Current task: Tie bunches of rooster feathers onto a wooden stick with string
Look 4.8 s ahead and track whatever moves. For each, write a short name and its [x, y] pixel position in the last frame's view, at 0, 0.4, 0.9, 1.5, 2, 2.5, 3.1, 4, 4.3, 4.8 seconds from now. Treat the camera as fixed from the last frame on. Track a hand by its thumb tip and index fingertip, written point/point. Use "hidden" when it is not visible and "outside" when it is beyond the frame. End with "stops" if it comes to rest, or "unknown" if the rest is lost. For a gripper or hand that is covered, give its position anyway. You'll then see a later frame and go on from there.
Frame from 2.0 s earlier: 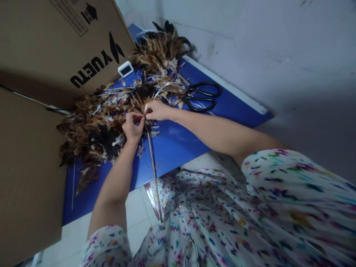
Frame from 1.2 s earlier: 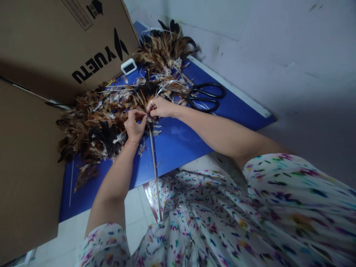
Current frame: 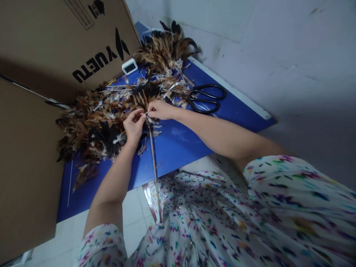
wooden stick with tied feathers: [152, 141] [152, 142] [151, 142] [153, 143] [155, 143] [155, 144] [159, 144] stops
white string: [168, 90] [169, 90] [169, 91] [165, 89] [163, 88] [165, 93] [160, 85] [166, 86] stops
left hand: [146, 114]/[142, 111] [145, 116]/[143, 112] [141, 114]/[143, 115] [146, 114]/[143, 113] [149, 116]/[148, 114] [151, 116]/[151, 114] [156, 113]/[152, 115] [157, 114]/[154, 115] [157, 115]/[152, 116] [155, 117]/[150, 116]
right hand: [149, 115]/[149, 116] [150, 114]/[149, 116] [151, 114]/[149, 117] [149, 113]/[149, 114] [149, 109]/[148, 111] [149, 111]/[150, 112] [148, 108]/[147, 111] [158, 112]/[158, 116] [158, 113]/[158, 116] [158, 113]/[155, 116]

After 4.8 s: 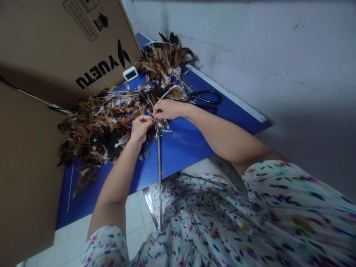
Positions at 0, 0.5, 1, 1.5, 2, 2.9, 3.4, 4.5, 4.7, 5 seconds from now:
white string: [166, 92] [167, 91] [168, 91] [167, 92] [167, 96] [164, 99] [163, 99] [163, 97] [163, 97] [169, 90]
right hand: [158, 117]/[155, 120] [160, 117]/[156, 119] [159, 117]/[153, 119] [158, 117]/[155, 119] [161, 118]/[160, 120] [162, 119]/[162, 121] [160, 119]/[160, 118] [158, 120]/[157, 120] [157, 119]/[156, 120] [155, 116]/[151, 113]

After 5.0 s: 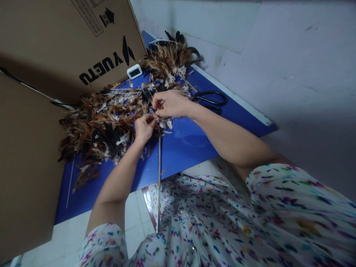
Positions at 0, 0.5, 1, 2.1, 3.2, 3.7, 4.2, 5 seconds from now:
right hand: [158, 114]/[155, 111] [159, 114]/[154, 117] [160, 117]/[157, 118] stops

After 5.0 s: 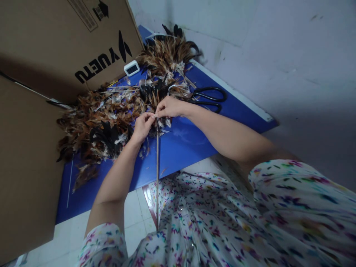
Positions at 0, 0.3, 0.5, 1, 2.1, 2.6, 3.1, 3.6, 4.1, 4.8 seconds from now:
wooden stick with tied feathers: [158, 146] [158, 146] [158, 147] [158, 147] [158, 148] [157, 148] [158, 148] [155, 147] [147, 150] [139, 146]
white string: [170, 88] [170, 87] [170, 87] [170, 87] [172, 87] [173, 84] [173, 84] [174, 83] [171, 88] [153, 102]
left hand: [155, 117]/[155, 118] [155, 116]/[155, 119] [155, 117]/[155, 119] [154, 117]/[153, 118] [153, 119]/[153, 119] [153, 119]/[153, 119] [151, 119]/[151, 119] [148, 115]/[146, 116] [148, 110]/[149, 117] [134, 108]/[132, 111]
right hand: [158, 116]/[156, 117] [158, 115]/[156, 117] [158, 116]/[157, 117] [157, 116]/[156, 117] [158, 116]/[157, 116] [162, 115]/[162, 115] [162, 114]/[162, 114] [157, 109]/[157, 110] [152, 112]/[150, 114] [206, 104]/[200, 94]

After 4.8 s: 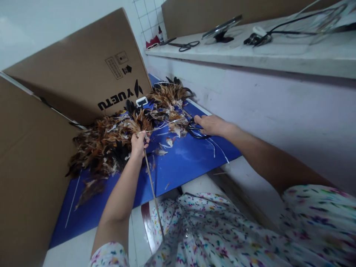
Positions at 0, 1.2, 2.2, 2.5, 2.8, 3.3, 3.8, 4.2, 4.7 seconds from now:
white string: [161, 127] [153, 131] [154, 136] [150, 134] [151, 133] [151, 129] [152, 126] stops
large black-handled scissors: [194, 125] [212, 113] [170, 147] [166, 148] [164, 147] [164, 143] stops
left hand: [146, 130]/[143, 133] [136, 130]/[135, 134] [131, 127]/[135, 130] [130, 128]/[132, 131] [133, 130]/[134, 132] [136, 131]/[136, 133] stops
right hand: [201, 130]/[196, 123] [212, 111]/[204, 111] [162, 150]/[163, 147] [158, 152]/[161, 145] [158, 153]/[160, 143] [159, 152]/[161, 140] [161, 152]/[161, 138] stops

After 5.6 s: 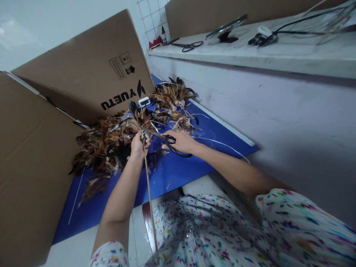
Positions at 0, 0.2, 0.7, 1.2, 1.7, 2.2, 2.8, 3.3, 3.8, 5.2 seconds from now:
wooden stick with tied feathers: [146, 162] [146, 162] [146, 162] [149, 157] [140, 158] [130, 163] [142, 162] [144, 165] [149, 165] [152, 163]
white string: [155, 127] [155, 127] [155, 128] [222, 137] stops
large black-handled scissors: [167, 139] [168, 140] [169, 140] [187, 130] stops
left hand: [142, 131]/[143, 134] [142, 132]/[144, 134] [142, 132]/[144, 134] [135, 130]/[138, 131] [126, 128]/[131, 128] [121, 130]/[122, 133] [136, 134]/[136, 136] [139, 136]/[140, 138] [145, 138]/[146, 139] [150, 140]/[151, 141]
right hand: [162, 146]/[163, 137] [163, 147]/[164, 138] [164, 146]/[165, 138] [183, 136]/[186, 127] [185, 132]/[184, 121] [175, 129]/[173, 127] [152, 135]/[154, 133] [155, 137]/[155, 133] [162, 130]/[162, 125] [161, 128]/[165, 129]

